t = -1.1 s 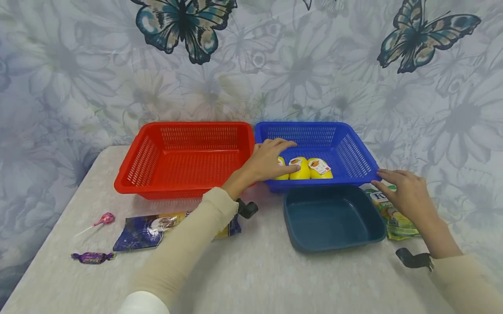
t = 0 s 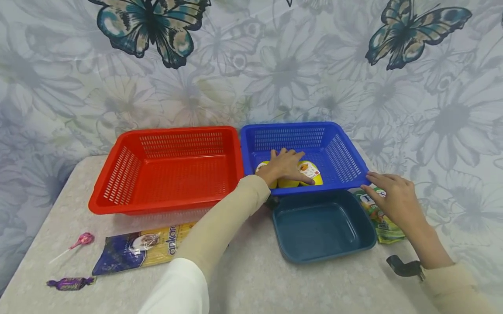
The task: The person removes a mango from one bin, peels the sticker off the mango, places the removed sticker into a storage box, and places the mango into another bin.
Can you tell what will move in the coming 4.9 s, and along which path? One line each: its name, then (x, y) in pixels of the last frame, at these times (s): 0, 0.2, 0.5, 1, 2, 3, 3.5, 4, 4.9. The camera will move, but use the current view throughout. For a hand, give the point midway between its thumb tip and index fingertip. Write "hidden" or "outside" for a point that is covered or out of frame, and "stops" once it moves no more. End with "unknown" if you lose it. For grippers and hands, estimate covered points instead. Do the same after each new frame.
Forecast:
yellow mango: (311, 174) (311, 174) (310, 174) (307, 167) (258, 172) (224, 169) (206, 184) (196, 213) (204, 260)
white fruit sticker: (310, 170) (310, 170) (312, 171) (307, 162) (260, 166) (227, 165) (209, 180) (199, 207) (205, 255)
left hand: (303, 167) (305, 169) (308, 171) (308, 164) (262, 169) (227, 167) (210, 182) (201, 210) (206, 256)

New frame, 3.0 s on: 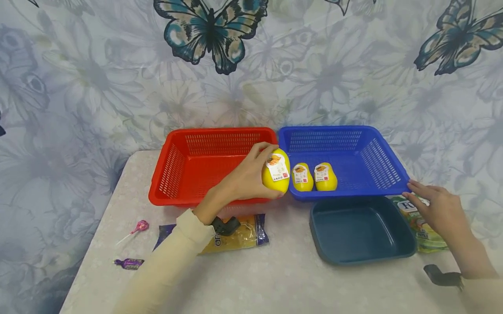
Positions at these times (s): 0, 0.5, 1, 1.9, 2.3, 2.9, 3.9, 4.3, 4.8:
yellow mango: (276, 172) (261, 185) (255, 211) (259, 252) (259, 269) (258, 276) stops
white fruit sticker: (277, 167) (262, 181) (255, 206) (258, 249) (258, 266) (258, 272) stops
left hand: (275, 169) (260, 183) (254, 209) (257, 251) (257, 267) (256, 273) stops
right hand: (401, 190) (397, 191) (398, 193) (397, 191) (398, 189) (396, 188) (286, 258) (267, 268) (262, 277)

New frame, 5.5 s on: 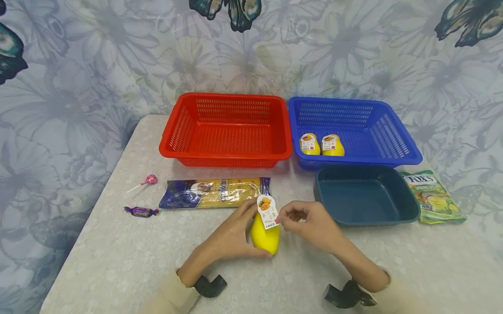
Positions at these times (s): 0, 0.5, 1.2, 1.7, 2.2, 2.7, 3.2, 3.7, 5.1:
white fruit sticker: (268, 211) (323, 176) (351, 183) (360, 184) (370, 212) (370, 212) (370, 212) (370, 212) hidden
right hand: (274, 220) (327, 189) (354, 193) (354, 198) (349, 191) (338, 178) (326, 169) (310, 160) (277, 157)

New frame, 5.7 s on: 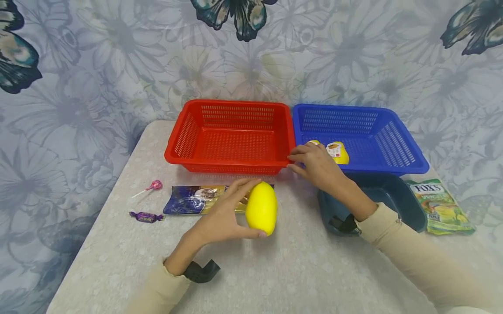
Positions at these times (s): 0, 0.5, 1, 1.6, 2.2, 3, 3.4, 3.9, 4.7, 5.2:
yellow mango: (262, 209) (252, 157) (254, 136) (264, 129) (265, 129) (270, 137) stops
left hand: (257, 206) (247, 154) (250, 133) (260, 125) (260, 125) (266, 132) (267, 117) (257, 126) (214, 146) (190, 152)

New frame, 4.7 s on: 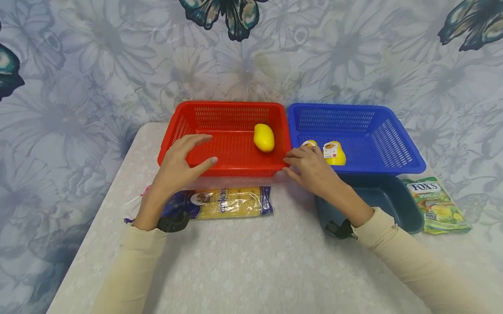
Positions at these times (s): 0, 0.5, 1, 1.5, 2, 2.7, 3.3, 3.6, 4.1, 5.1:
left hand: (207, 150) (182, 158) (162, 162) stops
right hand: (278, 167) (277, 167) (277, 166) (279, 166) (305, 156) (338, 151) (363, 154) (376, 154) (389, 158) (411, 164)

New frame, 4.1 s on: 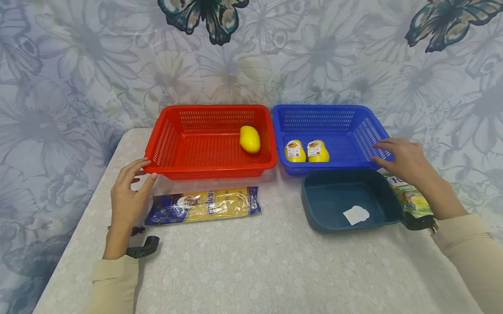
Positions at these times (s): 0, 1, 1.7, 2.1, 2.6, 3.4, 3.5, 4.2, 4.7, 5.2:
left hand: (146, 167) (146, 167) (147, 166) (150, 163) (173, 154) (207, 150) (210, 149) (229, 145) (242, 144) (256, 143)
right hand: (367, 154) (388, 158) (389, 162) stops

